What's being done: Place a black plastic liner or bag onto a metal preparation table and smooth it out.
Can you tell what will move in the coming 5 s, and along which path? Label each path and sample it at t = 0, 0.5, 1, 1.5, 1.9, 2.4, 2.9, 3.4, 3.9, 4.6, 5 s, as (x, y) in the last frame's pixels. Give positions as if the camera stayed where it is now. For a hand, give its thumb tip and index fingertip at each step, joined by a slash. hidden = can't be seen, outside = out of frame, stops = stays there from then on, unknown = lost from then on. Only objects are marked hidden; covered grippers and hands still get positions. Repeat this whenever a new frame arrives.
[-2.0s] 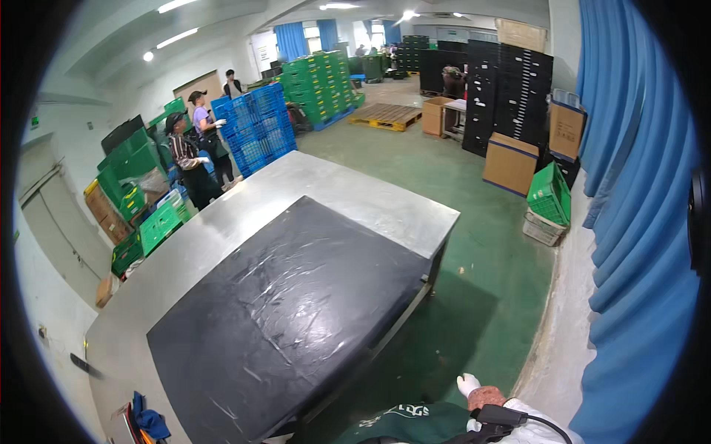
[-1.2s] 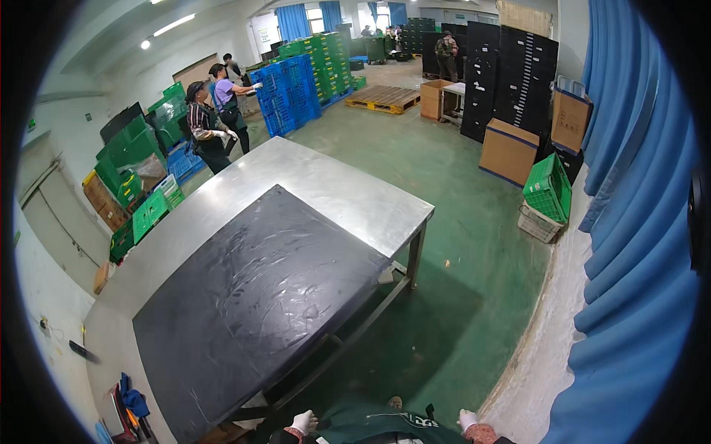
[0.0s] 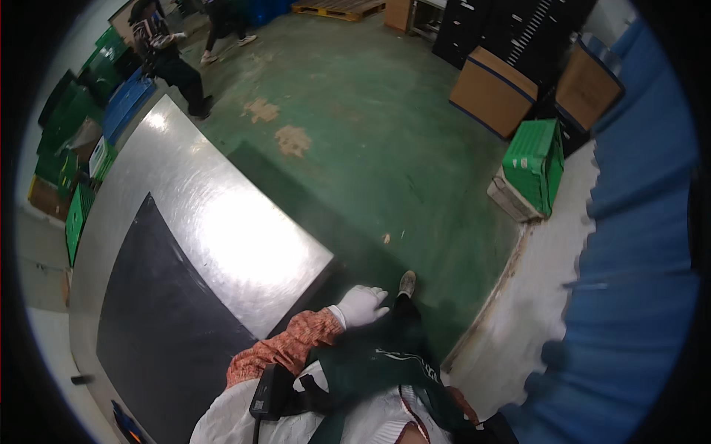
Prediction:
left hand: (386, 310)/(383, 294) (363, 232)/(350, 226) (376, 107)/(367, 106) (339, 182)/(344, 188) (381, 208)/(384, 209) (444, 276)/(443, 272) (492, 317)/(484, 312) (490, 360)/(486, 352) (455, 422)/(456, 413) (252, 370)/(229, 365) (272, 360)/(249, 354)
right hand: (435, 369)/(434, 369) (480, 243)/(477, 250) (459, 177)/(456, 184) (432, 109)/(432, 114) (396, 105)/(398, 111) (309, 156)/(309, 159) (234, 296)/(215, 294) (250, 234)/(236, 212) (310, 161)/(321, 142) (223, 289)/(217, 261) (196, 280)/(187, 255)

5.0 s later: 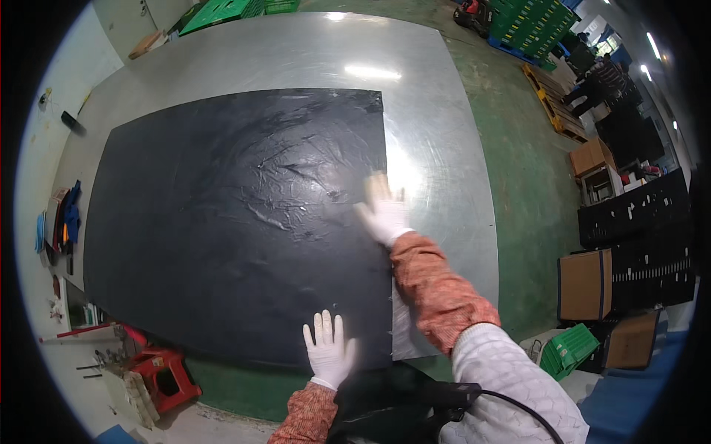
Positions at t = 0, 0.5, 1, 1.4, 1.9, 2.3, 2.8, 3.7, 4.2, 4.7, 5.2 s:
left hand: (353, 342)/(338, 317) (304, 333)/(280, 311) (309, 338)/(285, 315) (316, 337)/(293, 314) (321, 329)/(300, 306) (233, 324)/(212, 301) (149, 309)/(135, 295) (178, 300)/(163, 278) (170, 360)/(176, 348) (128, 311)/(121, 288) (122, 277)/(112, 254)
right hand: (362, 206)/(378, 178) (284, 188)/(291, 155) (307, 158)/(318, 128) (342, 131)/(354, 112) (237, 226)/(232, 196) (354, 370)/(332, 348) (230, 428)/(219, 418) (227, 281)/(248, 259) (280, 389)/(307, 386) (156, 349)/(153, 324) (141, 214)/(142, 192)

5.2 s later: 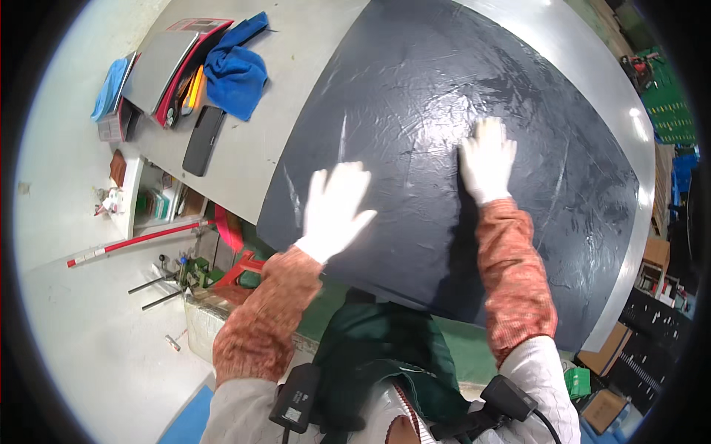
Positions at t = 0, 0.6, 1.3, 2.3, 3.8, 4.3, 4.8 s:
black plastic liner: (467, 161) (468, 156) (478, 151) (428, 139) (474, 200) (490, 228) (531, 242)
left hand: (366, 214)/(360, 174) (270, 239)/(273, 228) (284, 248)/(292, 245) (213, 256)/(207, 244) (341, 250)/(350, 204) (314, 249)/(333, 198) (449, 307)/(483, 275)
right hand: (467, 151)/(483, 126) (408, 120)/(415, 101) (365, 129)/(379, 101) (263, 196)/(252, 156) (337, 268)/(343, 231) (493, 334)/(502, 322) (483, 322)/(498, 295)

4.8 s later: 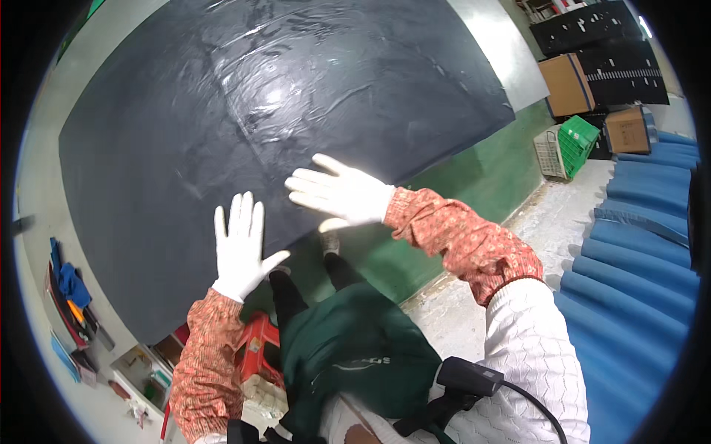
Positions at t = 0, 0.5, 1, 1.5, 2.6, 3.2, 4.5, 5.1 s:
black plastic liner: (256, 128) (282, 90) (301, 62) stops
left hand: (284, 255)/(260, 205) (273, 254)/(258, 205) (262, 258)/(247, 210) (262, 259)/(245, 212) (272, 228)/(256, 182) (270, 232)/(253, 195) (280, 253)/(266, 246) (292, 236)/(278, 227)
right hand: (325, 231)/(296, 199) (500, 158)/(520, 143) (447, 108)/(459, 85) (445, 88)/(456, 67) (430, 292)/(429, 297) (409, 294)/(406, 294) (433, 275)/(427, 276) (426, 271)/(420, 273)

